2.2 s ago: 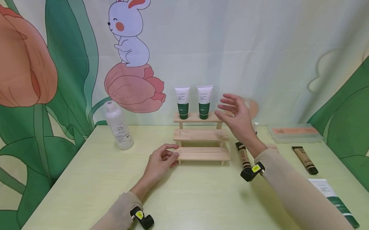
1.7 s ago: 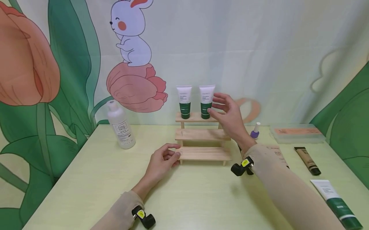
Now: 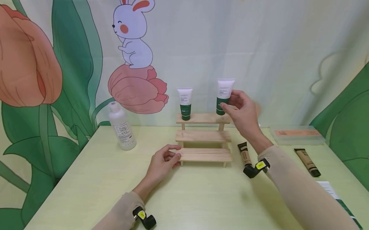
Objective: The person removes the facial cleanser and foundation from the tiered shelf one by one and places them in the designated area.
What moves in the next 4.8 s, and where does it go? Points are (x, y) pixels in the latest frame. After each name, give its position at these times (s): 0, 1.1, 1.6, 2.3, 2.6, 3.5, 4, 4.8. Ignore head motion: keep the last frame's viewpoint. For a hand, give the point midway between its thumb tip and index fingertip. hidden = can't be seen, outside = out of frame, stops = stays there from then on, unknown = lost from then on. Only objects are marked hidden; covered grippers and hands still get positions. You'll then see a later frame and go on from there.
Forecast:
white and green cleanser tube: (224, 97) (264, 95) (281, 106) (294, 131) (295, 145) (298, 178) (296, 192) (294, 201)
right hand: (220, 100) (257, 98) (272, 109) (285, 133) (285, 146) (289, 173) (288, 181) (287, 192)

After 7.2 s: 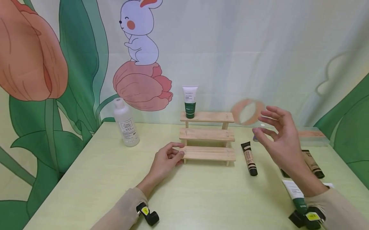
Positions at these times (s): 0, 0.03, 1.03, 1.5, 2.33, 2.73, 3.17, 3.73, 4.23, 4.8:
white and green cleanser tube: (190, 102) (190, 102) (190, 102) (190, 102) (190, 102) (190, 102) (192, 102) (203, 100) (217, 95) (236, 94)
right hand: (254, 119) (253, 118) (211, 100) (201, 100) (191, 102) (191, 104) (192, 104) (202, 101) (215, 98) (233, 97)

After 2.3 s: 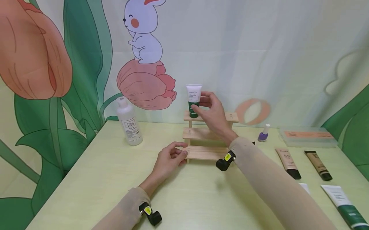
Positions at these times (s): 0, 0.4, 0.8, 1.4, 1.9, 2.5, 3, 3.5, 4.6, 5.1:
white and green cleanser tube: (194, 102) (194, 101) (195, 101) (207, 99) (221, 94) (241, 93) (262, 95) (274, 106) (278, 158) (270, 183)
right hand: (195, 101) (194, 103) (196, 103) (206, 100) (219, 97) (238, 96) (256, 98) (266, 109) (271, 156) (265, 175)

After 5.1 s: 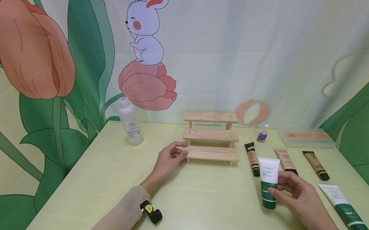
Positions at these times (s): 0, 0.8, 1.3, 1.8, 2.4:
white and green cleanser tube: (269, 183) (264, 199) (262, 203) stops
right hand: (263, 175) (258, 189) (256, 194) (257, 191) (260, 184)

